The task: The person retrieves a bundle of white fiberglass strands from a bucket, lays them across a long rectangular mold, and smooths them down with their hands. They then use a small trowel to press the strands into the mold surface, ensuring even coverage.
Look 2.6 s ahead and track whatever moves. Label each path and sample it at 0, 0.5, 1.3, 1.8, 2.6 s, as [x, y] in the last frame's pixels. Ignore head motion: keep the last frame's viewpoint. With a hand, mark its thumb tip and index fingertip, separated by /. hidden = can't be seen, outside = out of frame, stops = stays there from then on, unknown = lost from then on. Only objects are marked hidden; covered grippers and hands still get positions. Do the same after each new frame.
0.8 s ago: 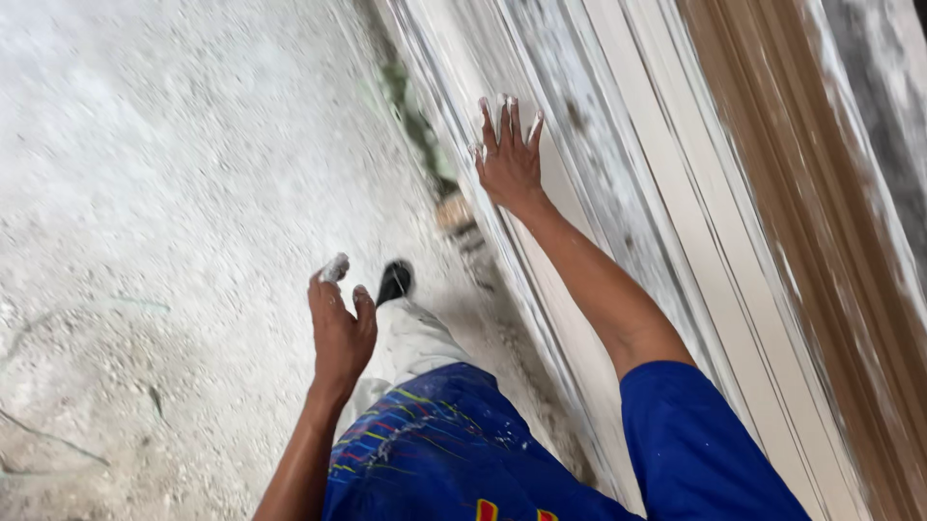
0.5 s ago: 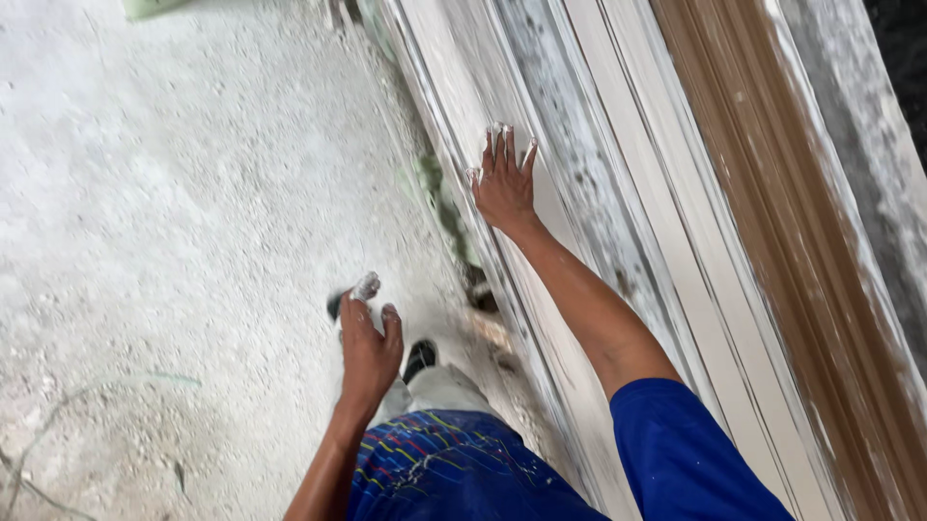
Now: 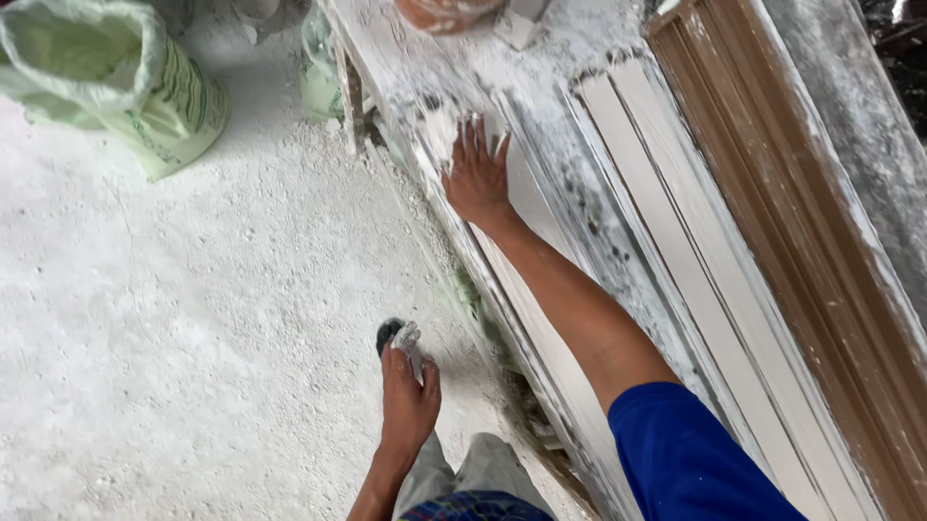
left hand: [426, 362]/[414, 345] [401, 299]/[393, 292] [434, 301]/[421, 298] [453, 340]/[439, 332] outside
right hand: [444, 171]/[461, 134] [520, 85]/[515, 99] [512, 168]/[520, 137] [548, 294]/[552, 265] [602, 475]/[600, 438]

